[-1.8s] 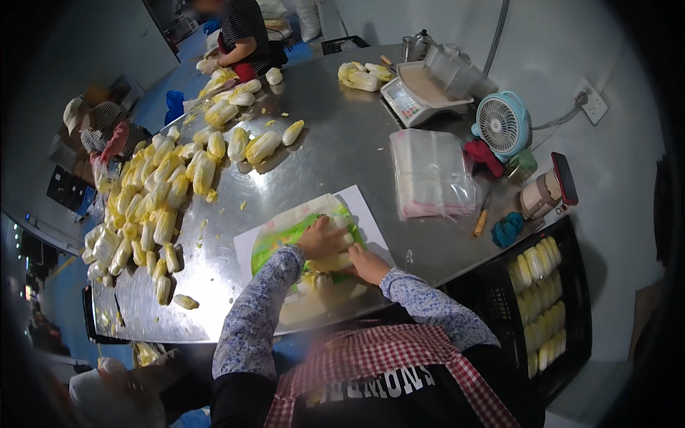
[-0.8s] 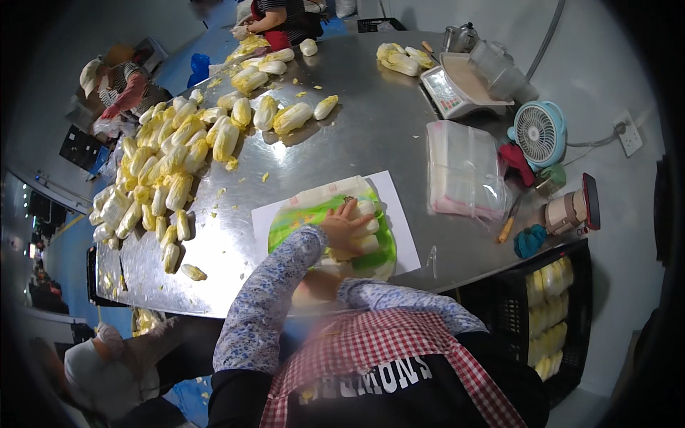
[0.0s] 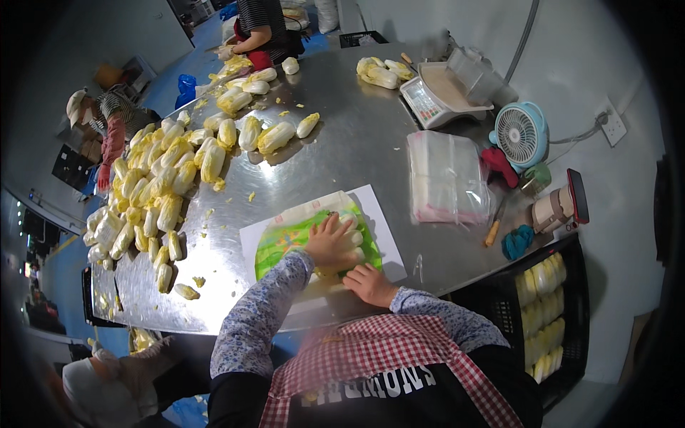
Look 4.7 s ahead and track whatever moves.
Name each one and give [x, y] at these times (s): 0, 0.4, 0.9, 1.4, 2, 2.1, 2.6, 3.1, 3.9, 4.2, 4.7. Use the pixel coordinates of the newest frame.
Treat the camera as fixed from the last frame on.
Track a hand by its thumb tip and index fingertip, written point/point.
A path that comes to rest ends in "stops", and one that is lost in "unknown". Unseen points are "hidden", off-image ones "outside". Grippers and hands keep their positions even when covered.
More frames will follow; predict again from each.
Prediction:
green printed plastic sheet: [300, 242] [295, 237] [329, 262] [331, 268] [332, 253] [333, 253] [333, 255] [277, 284] [263, 298] [266, 300] [296, 298]
bunch of three baby cabbages: [342, 244] [333, 231] [353, 227] [352, 235] [339, 244] [339, 244] [342, 246] [281, 263] [271, 274] [275, 274] [322, 270]
clear plastic bag: hidden hidden hidden hidden [456, 191] [455, 191] [412, 199] [351, 238] [343, 238] [347, 239] [341, 235]
left hand: [353, 256]/[350, 220] [333, 234]/[336, 213] [349, 230]/[346, 224] [356, 267]/[348, 233] [342, 267]/[355, 251] [341, 268]/[353, 252] [346, 275]/[355, 250] [293, 287]/[291, 265] [282, 298]/[278, 276] [285, 299]/[281, 278] [328, 305]/[340, 284]
right hand: [351, 288]/[345, 280] [342, 249]/[336, 236] [359, 247]/[357, 239] [352, 245]/[351, 235] [441, 196]/[441, 192] [439, 195]/[439, 192] [402, 166]/[399, 169] [329, 226]/[331, 222] [351, 270]/[354, 263] [354, 265]/[355, 260] [358, 255]/[346, 243]

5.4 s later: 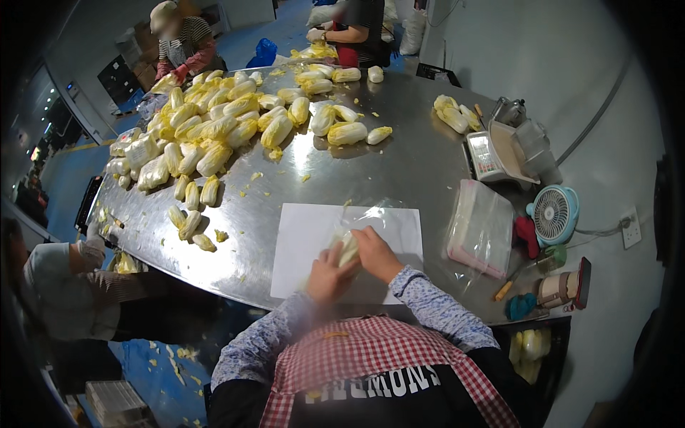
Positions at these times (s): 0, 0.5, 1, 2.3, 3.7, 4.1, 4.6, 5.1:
green printed plastic sheet: [330, 270] [319, 242] [307, 242] [315, 243] [311, 281] [348, 250] [366, 251] [343, 119]
bunch of three baby cabbages: [345, 250] [332, 213] [304, 194] [320, 205] [350, 265] [354, 266] [361, 275] [358, 273]
clear plastic bag: [369, 227] [342, 184] [306, 182] [320, 193] [350, 269] [354, 269] [361, 275] [368, 258]
left hand: [348, 274]/[356, 258] [334, 239]/[331, 223] [295, 217]/[290, 202] [307, 236]/[317, 229] [350, 258]/[357, 262] [361, 235]/[364, 237] [382, 238]/[367, 233] [295, 78]/[294, 78]
right hand: [360, 248]/[353, 233] [309, 239]/[304, 227] [314, 232]/[305, 212] [335, 268]/[332, 256] [337, 281]/[330, 265] [366, 279]/[362, 243] [371, 284]/[371, 240] [373, 263]/[367, 256]

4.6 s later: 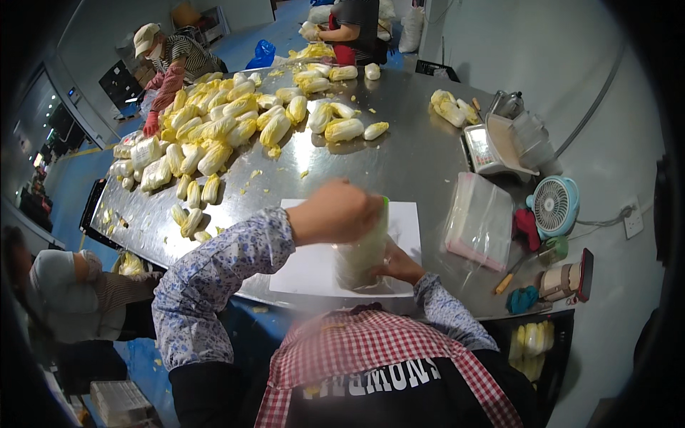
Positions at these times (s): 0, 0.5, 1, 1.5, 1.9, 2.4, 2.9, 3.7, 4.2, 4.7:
green printed plastic sheet: [362, 241] [333, 109] [360, 233] [341, 254] stops
bunch of three baby cabbages: [360, 267] [357, 266] [413, 258] [350, 240] [356, 208] [359, 231] [368, 231] [361, 237] [416, 179] [410, 180]
clear plastic bag: [360, 267] [366, 251] [416, 258] [355, 219] [353, 215] [348, 248] [357, 250] [353, 256] [412, 192] [408, 188]
left hand: [377, 227]/[363, 223] [287, 75]/[287, 75] [309, 273]/[327, 270] [351, 228]/[343, 194] [353, 218]/[359, 209] [329, 231]/[337, 213] [353, 241]/[360, 222] [323, 253]/[324, 257] [389, 196]/[389, 197] [342, 227]/[346, 230]
right hand: [369, 276]/[371, 233] [372, 255]/[367, 249] [459, 220]/[447, 228] [380, 209]/[373, 218] [379, 232]/[379, 223] [377, 254]/[374, 236] [356, 259]/[358, 237] [375, 260]/[369, 268] [435, 200]/[430, 202] [420, 194]/[422, 181]

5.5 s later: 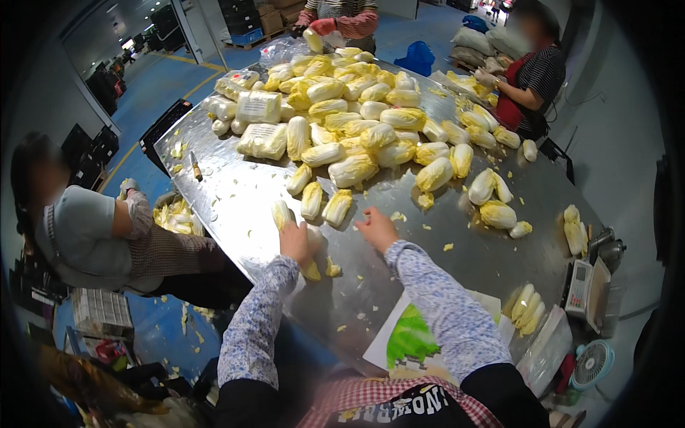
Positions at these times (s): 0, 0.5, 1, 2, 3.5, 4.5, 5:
baby cabbage: [337, 207] [347, 210] [372, 257] [385, 278] [455, 342] [479, 394] [463, 356]
baby cabbage: [300, 244] [327, 259] [321, 254] [329, 261] [428, 304] [470, 369] [473, 334]
baby cabbage: [311, 200] [311, 200] [311, 200] [311, 200] [426, 297] [464, 361] [482, 314]
left hand: [315, 246]/[303, 231] [329, 250]/[320, 221] [365, 269]/[368, 246] [323, 266]/[333, 245] [415, 299]/[436, 288] [458, 351]/[457, 350] [466, 339]/[467, 318]
right hand: [354, 227]/[364, 214] [344, 220]/[346, 202] [368, 278]/[375, 248] [385, 282]/[389, 276] [443, 342]/[449, 315] [481, 382]/[472, 373] [467, 349]/[461, 345]

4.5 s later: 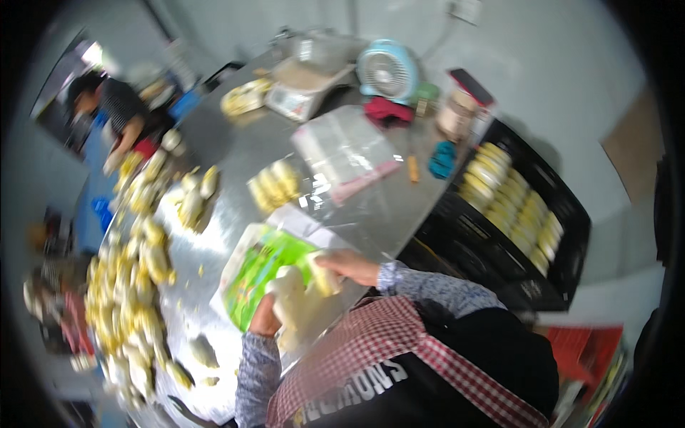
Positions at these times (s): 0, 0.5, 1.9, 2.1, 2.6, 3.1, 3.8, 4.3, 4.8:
baby cabbage: [323, 273] [291, 277] [295, 275] [289, 257] [272, 142] [269, 150] stops
baby cabbage: [289, 284] [271, 265] stops
baby cabbage: [277, 291] [252, 254] [262, 252] stops
baby cabbage: [203, 351] [203, 351] [203, 351] [203, 351] [203, 351] [203, 351] [259, 326] [315, 269] [309, 275]
left hand: [267, 295]/[284, 283] [285, 264]/[268, 259] [268, 260]/[259, 248] [252, 277]/[246, 271] [263, 331]/[264, 327] [247, 352]/[241, 351] [232, 330]/[236, 327] [308, 282]/[295, 261] [254, 242]/[240, 230]
right hand: [317, 264]/[313, 267] [294, 265]/[295, 266] [301, 270]/[307, 267] [302, 251]/[303, 239] [280, 130]/[283, 137] [288, 121]/[293, 127] [252, 274]/[257, 277] [341, 289]/[324, 289] [316, 285]/[300, 282]

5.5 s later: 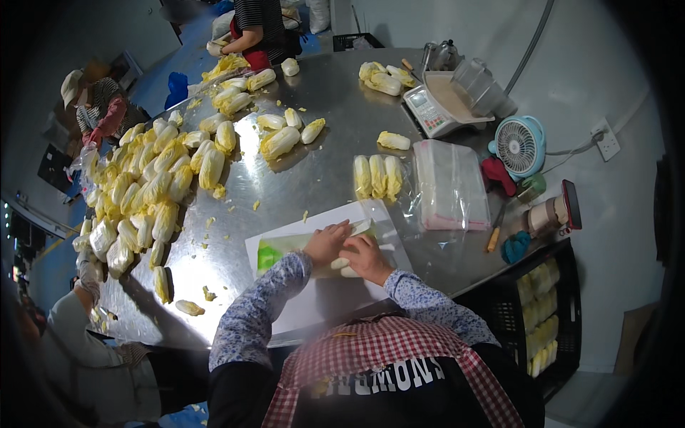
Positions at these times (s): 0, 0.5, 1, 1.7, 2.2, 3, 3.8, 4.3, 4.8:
green printed plastic sheet: [310, 250] [311, 259] [321, 281] [324, 284] [316, 281] [309, 279] stops
baby cabbage: [348, 248] [351, 251] [362, 264] [351, 274] [335, 261] [339, 260] stops
baby cabbage: [345, 233] [347, 236] [355, 247] [339, 258] [315, 239] [324, 249] [316, 260] stops
baby cabbage: [348, 267] [351, 267] [369, 282] [363, 295] [349, 281] [351, 276] [344, 280] [322, 285] [202, 249]
left hand: [346, 253]/[348, 229] [347, 281]/[344, 225] [356, 294]/[347, 244] [303, 248]/[300, 245] [330, 257]/[312, 230] [331, 259]/[317, 248] [337, 283]/[337, 265] [306, 285]/[322, 272] [215, 258]/[192, 247]
right hand: [350, 263]/[342, 256] [352, 263]/[350, 255] [350, 253]/[353, 230] [382, 304]/[371, 277] [373, 283]/[373, 257] [347, 281]/[360, 260] [349, 290]/[350, 259] [351, 275]/[346, 270] [355, 283]/[353, 282]

